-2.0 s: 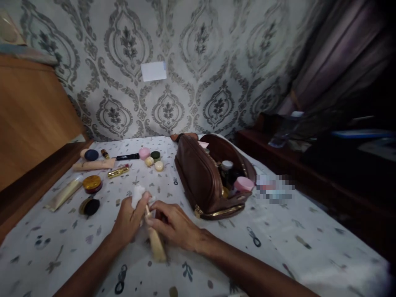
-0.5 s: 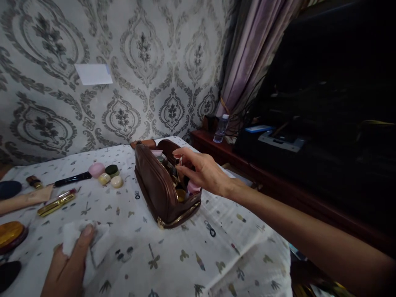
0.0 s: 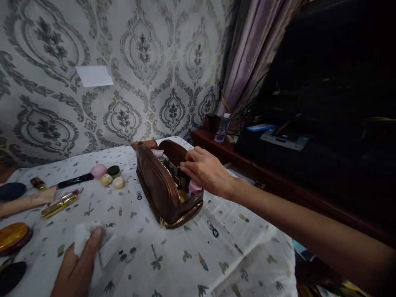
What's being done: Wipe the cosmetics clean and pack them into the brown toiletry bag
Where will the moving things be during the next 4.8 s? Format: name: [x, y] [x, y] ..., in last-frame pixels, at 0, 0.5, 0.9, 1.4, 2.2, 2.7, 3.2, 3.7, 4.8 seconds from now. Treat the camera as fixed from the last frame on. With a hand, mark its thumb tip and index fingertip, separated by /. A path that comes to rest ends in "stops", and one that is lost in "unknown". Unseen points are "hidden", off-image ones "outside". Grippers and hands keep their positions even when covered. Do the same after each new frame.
white cleaning wipe: [92, 243] [95, 237] [97, 232] [95, 229] hidden hidden [101, 275] [108, 243] [78, 222]
black cosmetic tube with silver cap: [75, 180] [75, 180] [75, 180] [75, 180] [86, 176] [73, 158] [97, 245] hidden [106, 229]
right hand: [180, 167]/[185, 173] [189, 177]/[181, 178] [125, 282]/[139, 278] [91, 268]/[110, 270] [95, 283]/[109, 272] [104, 251]/[111, 249] [109, 238]/[106, 240] [115, 247]/[109, 244] [105, 242]/[108, 245]

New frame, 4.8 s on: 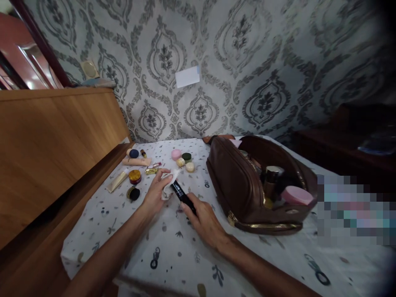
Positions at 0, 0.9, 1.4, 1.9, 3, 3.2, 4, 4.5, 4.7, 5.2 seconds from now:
white cleaning wipe: [170, 182] [161, 184] [161, 182] [173, 185] [180, 193] [181, 199] [170, 198] [169, 195] [182, 206] [174, 205]
black cosmetic tube with silver cap: [183, 196] [177, 198] [180, 195] [172, 196] [178, 204] [176, 204] [179, 197] [178, 194] [179, 193] [181, 191]
left hand: [175, 178]/[171, 175] [167, 173]/[166, 172] [162, 169]/[166, 172] [180, 181]/[180, 182] [179, 200]/[187, 184] [181, 196]/[186, 189] [176, 202]/[172, 201] [173, 195]/[170, 193] [181, 203]/[180, 202] [182, 195]/[181, 194]
right hand: [183, 204]/[183, 209] [181, 206]/[177, 201] [179, 200]/[179, 202] [183, 198]/[186, 209] [189, 193]/[190, 196] [189, 192]/[190, 196] [190, 189]/[196, 197] [189, 188]/[196, 198] [180, 201]/[188, 208] [191, 196]/[190, 186]

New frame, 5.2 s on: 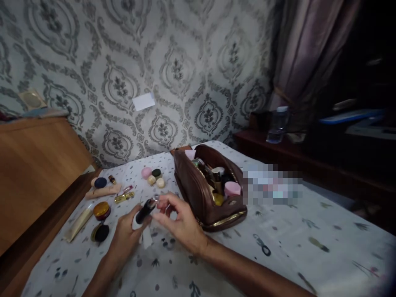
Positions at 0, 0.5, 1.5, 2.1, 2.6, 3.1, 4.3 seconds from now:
white cleaning wipe: [142, 229] [207, 245] [198, 172] [200, 171] stops
black cosmetic tube with silver cap: [144, 212] [196, 194] [219, 139] [193, 150] hidden hidden hidden
left hand: [149, 216]/[149, 214] [213, 220]/[205, 212] [193, 172]/[209, 156] [196, 169]/[210, 159] [204, 164]/[202, 168] [201, 166]/[199, 168] [203, 164]/[204, 167]
right hand: [152, 215]/[152, 205] [203, 211]/[203, 209] [220, 141]/[218, 138] [198, 157]/[196, 158] [203, 156]/[199, 158] [192, 153]/[189, 152] [193, 152]/[190, 155]

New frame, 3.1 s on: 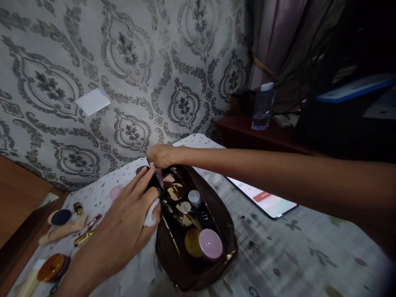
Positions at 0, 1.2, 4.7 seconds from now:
right hand: [156, 170]/[155, 167] [156, 172]/[153, 174] outside

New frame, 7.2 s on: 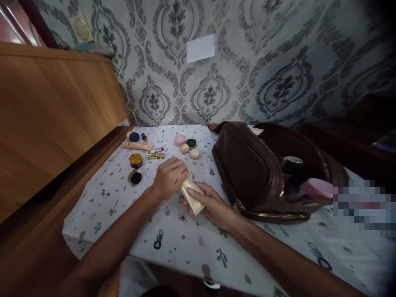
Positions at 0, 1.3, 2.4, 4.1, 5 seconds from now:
white cleaning wipe: hidden [176, 170] [173, 172] [204, 193] [204, 192]
cream tube with white cap: [192, 196] [189, 182] [192, 179] [209, 177] [207, 180]
left hand: [191, 170]/[186, 179] [184, 162]/[187, 165] [169, 151]/[183, 160] [206, 191]/[213, 192] [204, 188]/[209, 185]
right hand: [187, 189]/[185, 191] [192, 185]/[186, 185] [196, 184]/[190, 172] [214, 167]/[203, 171] [210, 168]/[203, 172]

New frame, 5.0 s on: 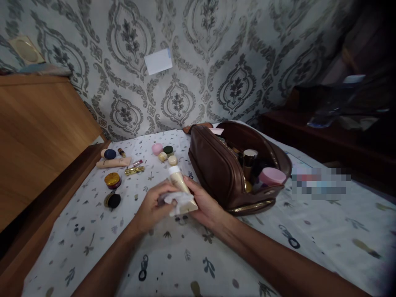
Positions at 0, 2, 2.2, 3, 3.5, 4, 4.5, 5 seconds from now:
white cleaning wipe: [179, 202] [166, 185] [174, 201] [175, 203] [184, 211] [186, 205] [175, 219] [208, 201]
cream tube with white cap: [181, 188] hidden [182, 197] [187, 196] [194, 193] [190, 197] [189, 194] [231, 165]
left hand: [178, 199]/[183, 194] [166, 189]/[171, 184] [171, 199]/[177, 194] [175, 201]/[180, 197] [185, 212]/[188, 210] [185, 205]/[188, 200] [186, 214]/[183, 210] [227, 197]/[215, 192]

